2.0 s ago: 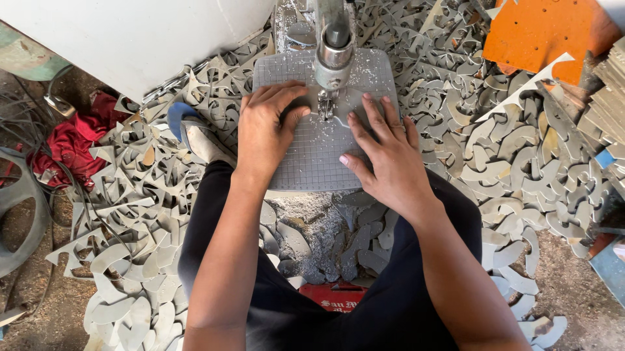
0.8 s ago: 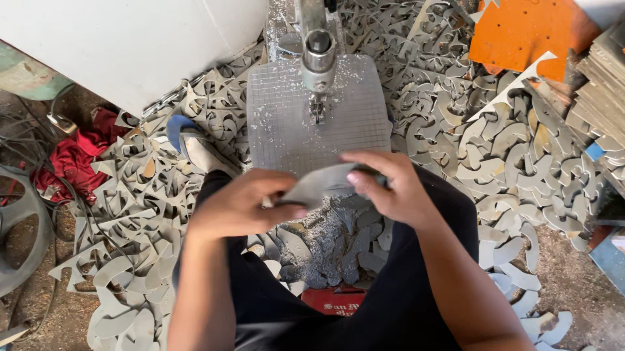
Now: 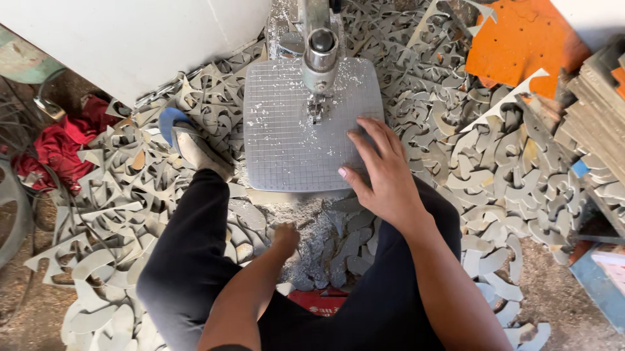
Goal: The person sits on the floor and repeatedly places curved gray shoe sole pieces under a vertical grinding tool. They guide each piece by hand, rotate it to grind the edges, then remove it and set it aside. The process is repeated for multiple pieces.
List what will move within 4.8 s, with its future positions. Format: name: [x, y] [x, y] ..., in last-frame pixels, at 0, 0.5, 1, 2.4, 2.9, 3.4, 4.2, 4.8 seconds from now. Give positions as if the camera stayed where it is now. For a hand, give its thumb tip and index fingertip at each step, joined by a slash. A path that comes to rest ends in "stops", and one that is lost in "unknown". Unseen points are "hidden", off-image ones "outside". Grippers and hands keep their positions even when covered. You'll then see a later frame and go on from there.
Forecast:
curved gray sole piece: hidden [315, 250] [339, 174] [322, 135] [321, 134] [321, 133] [320, 130] [319, 128]
left hand: [296, 238]/[296, 232] [306, 251]/[306, 247] [324, 174]/[324, 170] [300, 152]/[289, 144] [301, 150]/[289, 141] [301, 148]/[289, 138] [294, 139]/[286, 123] [292, 131]/[284, 109]
right hand: [343, 168]/[352, 135] [349, 164]/[354, 138] [370, 176]/[364, 165] [353, 144]/[345, 129] [352, 140]/[344, 127] [352, 140]/[343, 125] [346, 143]/[343, 128] [340, 146]/[346, 135]

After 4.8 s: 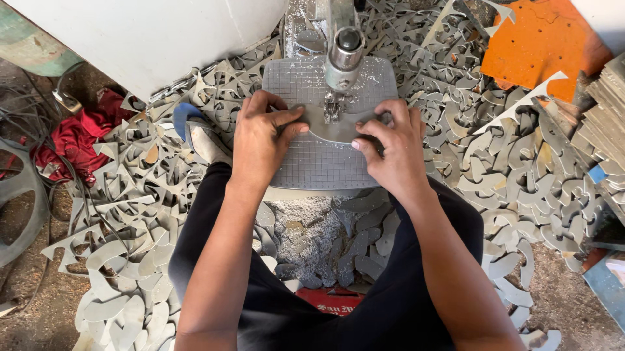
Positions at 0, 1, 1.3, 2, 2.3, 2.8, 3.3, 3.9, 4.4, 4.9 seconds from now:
left hand: [308, 129]/[301, 107] [334, 143]/[299, 99] [331, 142]/[302, 96] [330, 141]/[310, 103] [329, 140]/[312, 100] [325, 132]/[317, 95] [324, 137]/[313, 105] [337, 156]/[316, 108] [332, 151]/[316, 104] [327, 148]/[317, 107]
right hand: [355, 145]/[361, 135] [356, 158]/[370, 127] [350, 156]/[369, 130] [336, 159]/[365, 141] [342, 166]/[362, 141] [332, 163]/[357, 121] [326, 161]/[354, 104] [335, 169]/[347, 111] [337, 156]/[348, 108] [337, 156]/[350, 108]

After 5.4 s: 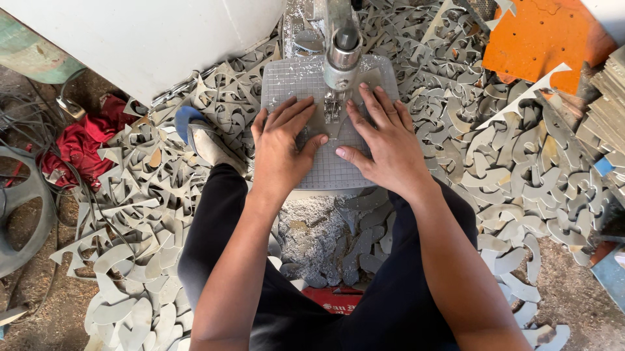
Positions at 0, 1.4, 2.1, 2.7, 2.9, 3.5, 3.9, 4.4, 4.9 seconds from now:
curved gray sole piece: [332, 115] [337, 102] [338, 97] [339, 94] [337, 84] [291, 100] [301, 147] [513, 162] hidden
left hand: [325, 142]/[314, 107] [324, 129]/[319, 104] [322, 123]/[319, 99] [322, 118]/[320, 94] [317, 105]/[314, 83] [314, 153]/[289, 129] [317, 210]/[312, 194] [324, 252]/[319, 235] [295, 235]/[291, 218]
right hand: [338, 151]/[351, 107] [338, 145]/[360, 98] [337, 146]/[354, 102] [339, 141]/[354, 101] [351, 124]/[351, 95] [417, 96]/[459, 75] [326, 202]/[318, 177] [498, 210]/[518, 184] [362, 247]/[347, 244]

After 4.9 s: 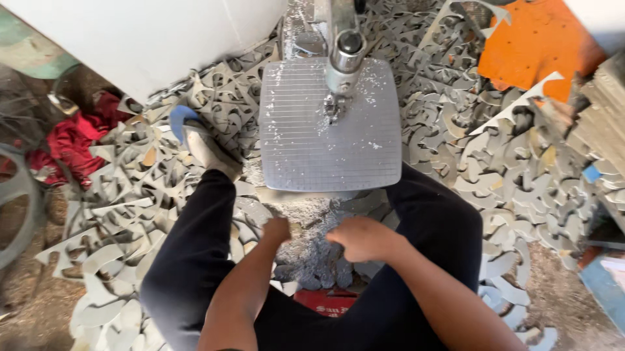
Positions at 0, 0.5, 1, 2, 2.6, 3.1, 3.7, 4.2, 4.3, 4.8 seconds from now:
curved gray sole piece: hidden hidden hidden [353, 233] [363, 197] [346, 164] [343, 153] [344, 149] stops
left hand: [290, 237]/[287, 220] [274, 213]/[275, 193] [268, 226]/[265, 215] [385, 334]/[384, 255] [339, 186]/[331, 174] [319, 163]/[319, 143] [333, 173]/[312, 138] [336, 167]/[314, 134] stops
right hand: [358, 249]/[343, 247] [358, 249]/[347, 241] [354, 247]/[347, 239] [394, 213]/[377, 205] [416, 205]/[376, 181] [356, 185]/[346, 148] [360, 180]/[366, 149] [361, 174]/[366, 144] stops

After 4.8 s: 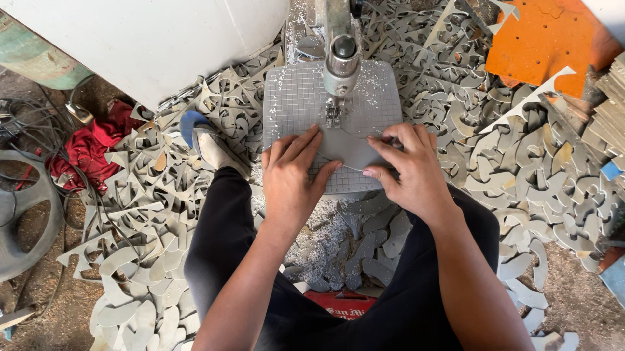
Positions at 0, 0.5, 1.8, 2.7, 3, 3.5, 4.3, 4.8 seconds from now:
curved gray sole piece: [346, 150] [345, 148] [345, 143] [345, 142] stops
left hand: [339, 166]/[318, 135] [341, 162]/[319, 131] [347, 159]/[316, 116] [337, 152]/[317, 105] [336, 150]/[318, 103] [333, 146]/[319, 98] [332, 143]/[316, 104] [338, 151]/[319, 102]
right hand: [364, 175]/[371, 144] [364, 170]/[373, 144] [353, 167]/[370, 143] [343, 164]/[365, 144] [341, 163]/[364, 144] [337, 160]/[363, 143] [332, 154]/[357, 141] [332, 159]/[357, 142]

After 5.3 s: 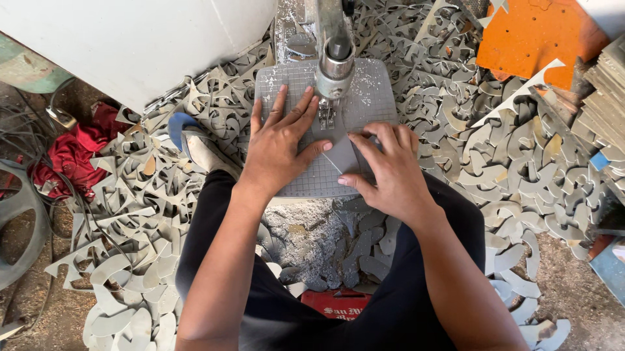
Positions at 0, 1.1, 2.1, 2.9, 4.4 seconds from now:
curved gray sole piece: [339, 140] [329, 136] [324, 126] [321, 115] [324, 104]
left hand: [331, 148]/[314, 100] [322, 141]/[310, 108] [317, 160]/[307, 105] [307, 142]/[307, 109] [306, 121]/[300, 95]
right hand: [340, 181]/[355, 138] [311, 179]/[348, 115] [333, 174]/[349, 124] [334, 172]/[347, 125] [334, 168]/[344, 130]

